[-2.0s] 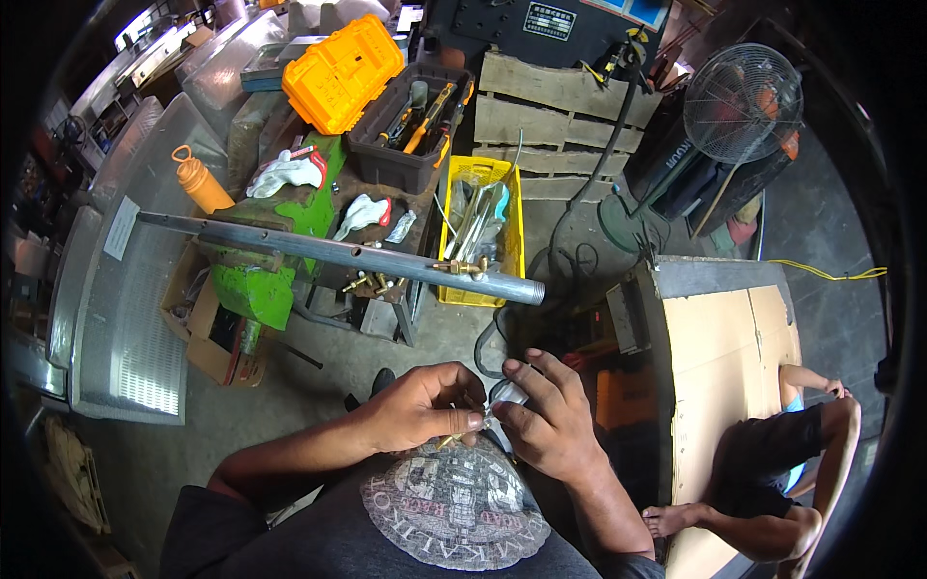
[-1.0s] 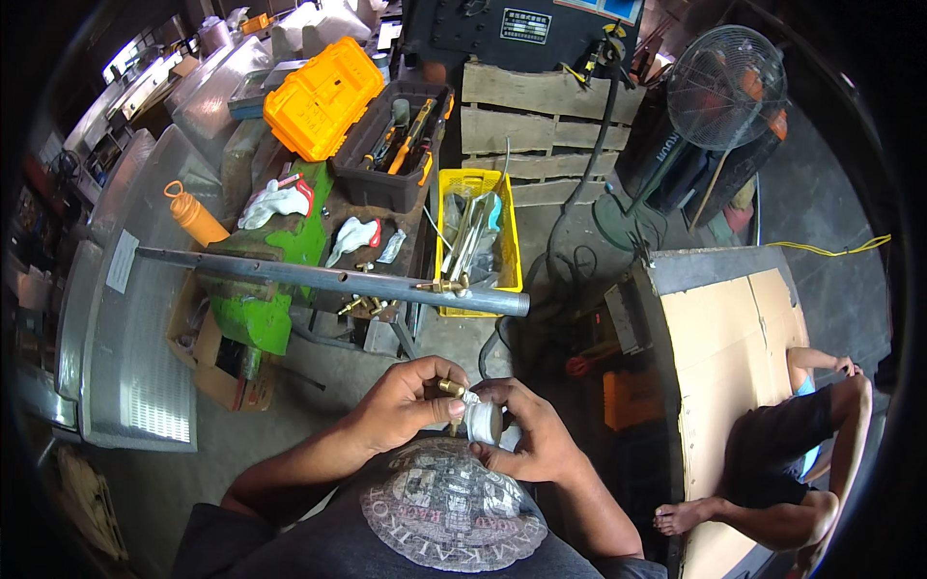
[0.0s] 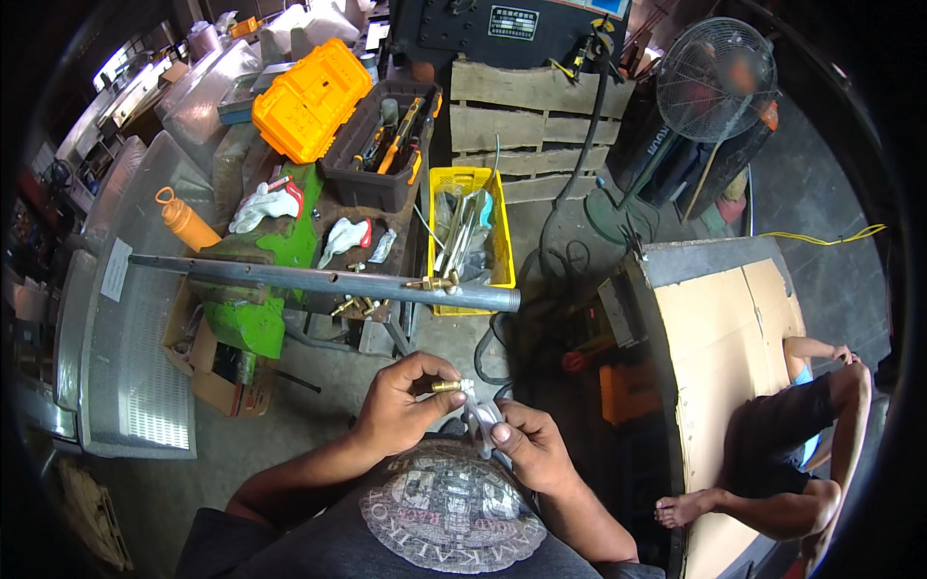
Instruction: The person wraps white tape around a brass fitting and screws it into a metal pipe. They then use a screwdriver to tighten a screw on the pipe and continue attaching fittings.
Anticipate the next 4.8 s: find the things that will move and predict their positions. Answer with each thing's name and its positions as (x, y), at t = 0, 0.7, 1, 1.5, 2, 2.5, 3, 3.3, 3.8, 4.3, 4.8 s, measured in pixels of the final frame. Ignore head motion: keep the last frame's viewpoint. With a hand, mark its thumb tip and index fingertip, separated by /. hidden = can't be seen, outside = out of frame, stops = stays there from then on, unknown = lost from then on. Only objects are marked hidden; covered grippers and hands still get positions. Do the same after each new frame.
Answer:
brass valve fitting: (446, 388) (469, 419) (472, 426) (463, 419) (464, 420) (456, 434) (440, 412) (432, 398) (436, 390) hidden hidden
roll of white thread tape: (488, 427) (516, 403) (508, 386) (492, 390) (501, 375) (483, 393) (497, 416) (496, 430) (474, 447) (497, 454) (491, 477)
left hand: (460, 399)/(453, 382) (474, 429)/(477, 412) (470, 435)/(484, 414) (466, 429)/(474, 411) (466, 434)/(474, 413) (458, 455)/(465, 432) (444, 434)/(448, 405) (436, 416)/(437, 389) (446, 404)/(438, 381) (451, 417)/(459, 406) (422, 414)/(442, 404)
right hand: (487, 433)/(479, 439) (526, 435)/(502, 417) (526, 400)/(505, 407) (507, 395)/(496, 402) (515, 386)/(519, 384) (491, 402)/(488, 365) (483, 417)/(488, 386) (479, 424)/(479, 413) (471, 464)/(468, 444) (486, 460)/(487, 428) (478, 478)/(478, 441)

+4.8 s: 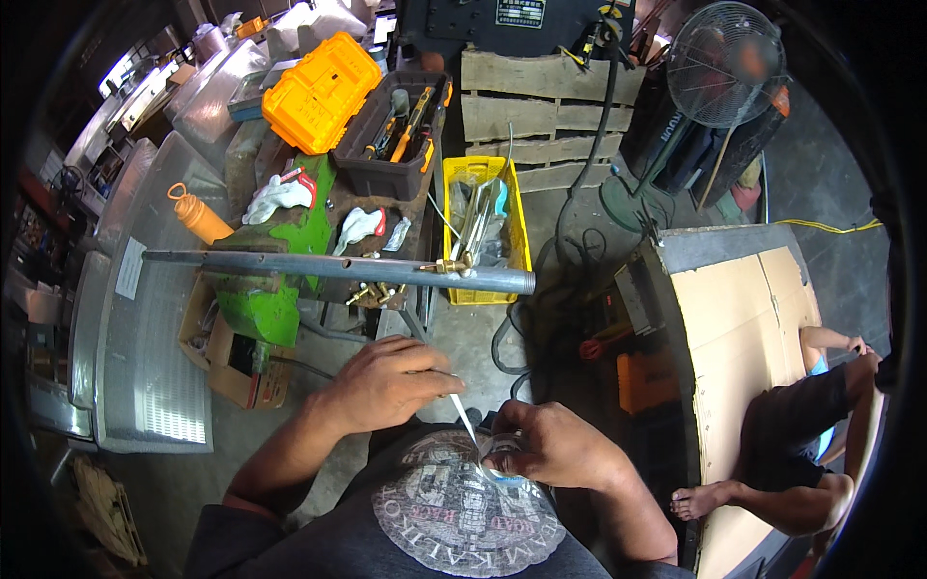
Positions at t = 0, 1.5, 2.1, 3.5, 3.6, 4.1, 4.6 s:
brass valve fitting: hidden (420, 435) (444, 398) (488, 354) (488, 358) (500, 370) (494, 376)
roll of white thread tape: (505, 463) (531, 456) (487, 445) (462, 479) (461, 482) (461, 484) (471, 476)
left hand: (435, 399)/(455, 388) (399, 450)/(433, 431) (420, 420)/(442, 382) (463, 372)/(496, 335) (464, 371)/(498, 333) (487, 392)/(512, 326) (497, 393)/(495, 365)
right hand: (492, 464)/(492, 426) (528, 472)/(523, 459) (514, 439)/(485, 439) (496, 458)/(459, 457) (494, 462)/(456, 461) (484, 458)/(456, 463) (497, 438)/(472, 453)

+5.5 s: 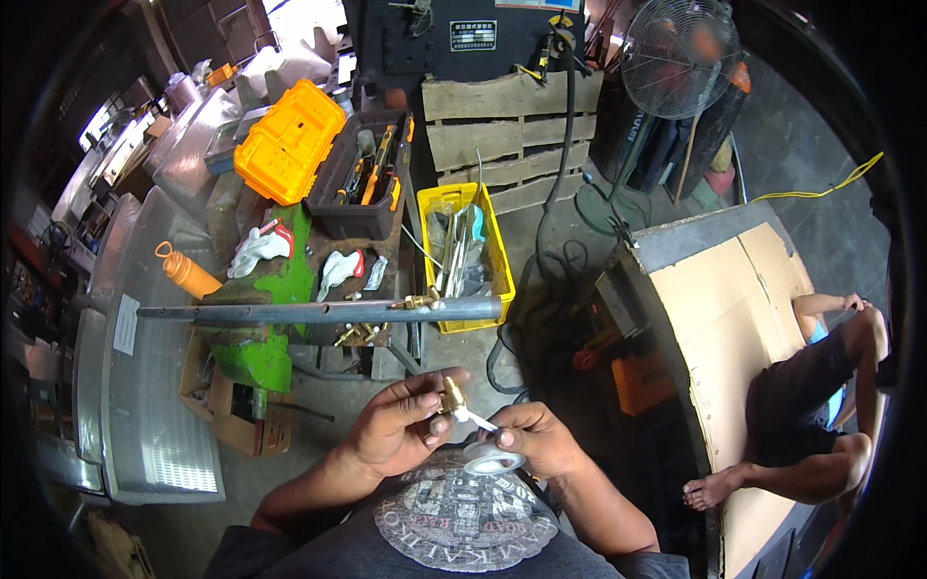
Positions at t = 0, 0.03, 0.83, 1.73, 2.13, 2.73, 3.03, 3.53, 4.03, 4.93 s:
brass valve fitting: (452, 398) (450, 403) (465, 444) (450, 420) (448, 423) (454, 401) (474, 401) (473, 395) (431, 411) (430, 405)
roll of white thread tape: (492, 459) (497, 458) (515, 435) (504, 427) (496, 440) (485, 458) (479, 455) (477, 460) (491, 463) (474, 481)
left hand: (420, 391)/(454, 377) (422, 395)/(457, 381) (448, 419)/(476, 438) (448, 410)/(463, 425) (441, 411)/(461, 427) (433, 393)/(467, 397) (462, 405)/(482, 391) (441, 398)/(461, 384) (434, 443)/(458, 419) (452, 432)/(451, 405)
right hand: (491, 436)/(475, 435) (495, 434)/(480, 435) (507, 442)/(507, 439) (493, 429)/(486, 428) (481, 432)/(477, 437) (469, 430)/(463, 447) (469, 423)/(457, 434) (462, 424)/(455, 445) (472, 434)/(466, 455) (480, 424)/(466, 455)

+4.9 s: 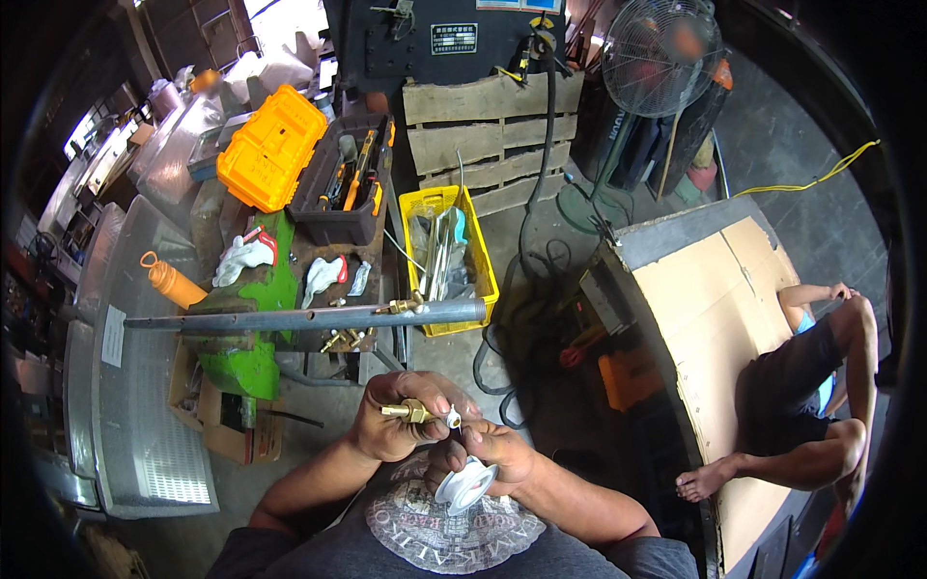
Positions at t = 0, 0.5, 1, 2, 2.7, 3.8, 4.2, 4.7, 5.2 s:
brass valve fitting: (417, 413) (139, 337) (317, 424) (283, 351) (282, 378) (265, 351) (251, 347) (259, 347) (264, 343)
roll of white thread tape: (465, 486) (432, 487) (331, 361) (306, 317) stops
left hand: (440, 438)/(438, 412) (155, 350)/(152, 333) (318, 424)/(318, 410) (275, 361)/(289, 338) (274, 385)/(286, 366) (247, 363)/(257, 357) (232, 360)/(244, 350) (238, 359)/(252, 355) (245, 361)/(257, 356)
right hand: (468, 430)/(456, 461) (407, 454)/(408, 477) (349, 356)/(346, 344) (296, 380)/(283, 346) (278, 377)/(280, 369) (253, 377)/(255, 354) (245, 369)/(244, 354) (252, 346)/(259, 361) (256, 369)/(256, 359)

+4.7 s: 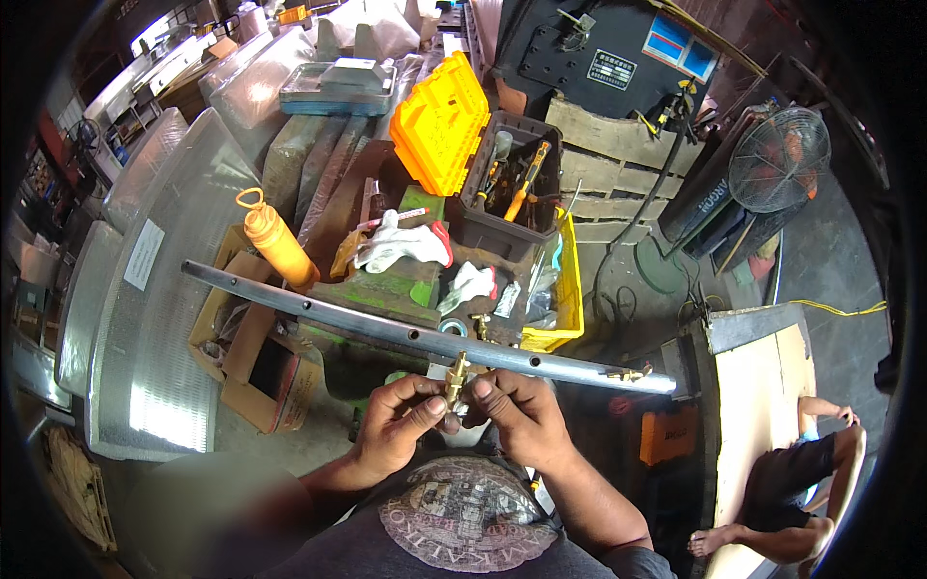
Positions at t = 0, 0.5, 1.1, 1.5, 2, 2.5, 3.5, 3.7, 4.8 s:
brass valve fitting: (455, 382) (459, 377) (370, 315) (375, 297) (388, 298) (372, 301) stops
left hand: (438, 400)/(452, 394) (444, 402)/(451, 392) (363, 302)/(359, 307) (368, 298)/(367, 291) (379, 297)/(371, 278) (314, 483)/(314, 490) (449, 529)/(447, 524) (467, 532)/(460, 529) (491, 532)/(485, 525)
right hand: (472, 391)/(468, 406) (466, 417)/(468, 404) (493, 432)/(486, 417) (510, 442)/(514, 426) (603, 382)/(607, 370) (578, 240)/(572, 225) (493, 137)/(492, 130) (509, 182)/(511, 183) (511, 184)/(500, 191)

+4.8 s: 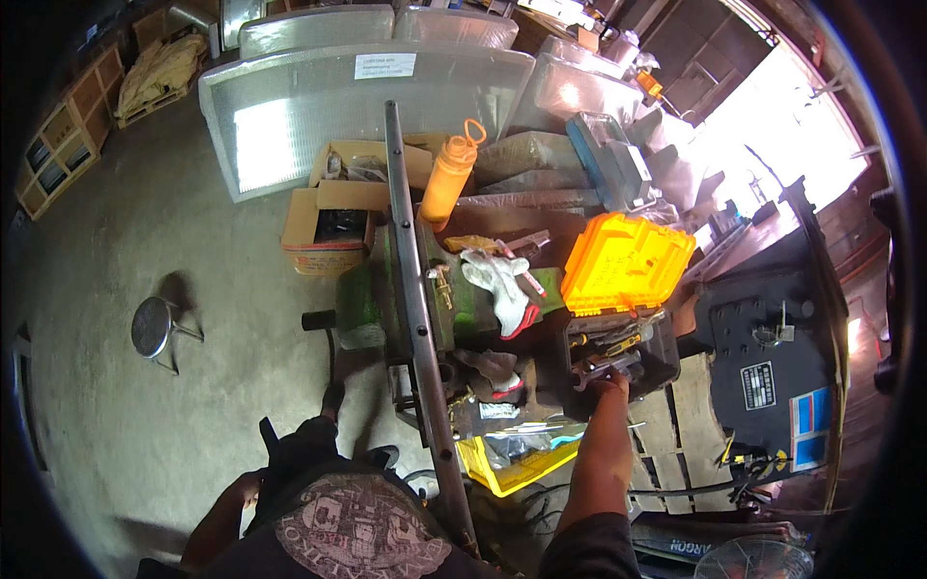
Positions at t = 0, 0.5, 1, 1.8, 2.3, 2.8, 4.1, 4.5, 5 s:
adjustable wrench: (597, 375) (627, 366) (524, 381) (521, 371) (512, 400) stops
small silver sealant tube: (498, 411) (498, 411) (498, 411) (470, 440) (427, 483) (333, 471) (285, 500) (277, 482) (279, 474)
left hand: (268, 481)/(272, 474) (265, 457)/(265, 455) (456, 442)/(464, 430) (426, 454)/(421, 444) (416, 468)/(415, 458) (358, 466)/(350, 450) (328, 494)/(325, 488) (321, 479)/(320, 476) (320, 477)/(314, 474)
right hand: (608, 364)/(597, 357) (625, 368)/(628, 366) (514, 398)/(532, 379) (508, 391)/(509, 390) (460, 511)/(479, 486) (360, 475)/(391, 464) (331, 504)/(360, 491) (326, 490)/(355, 475) (320, 499)/(355, 476)

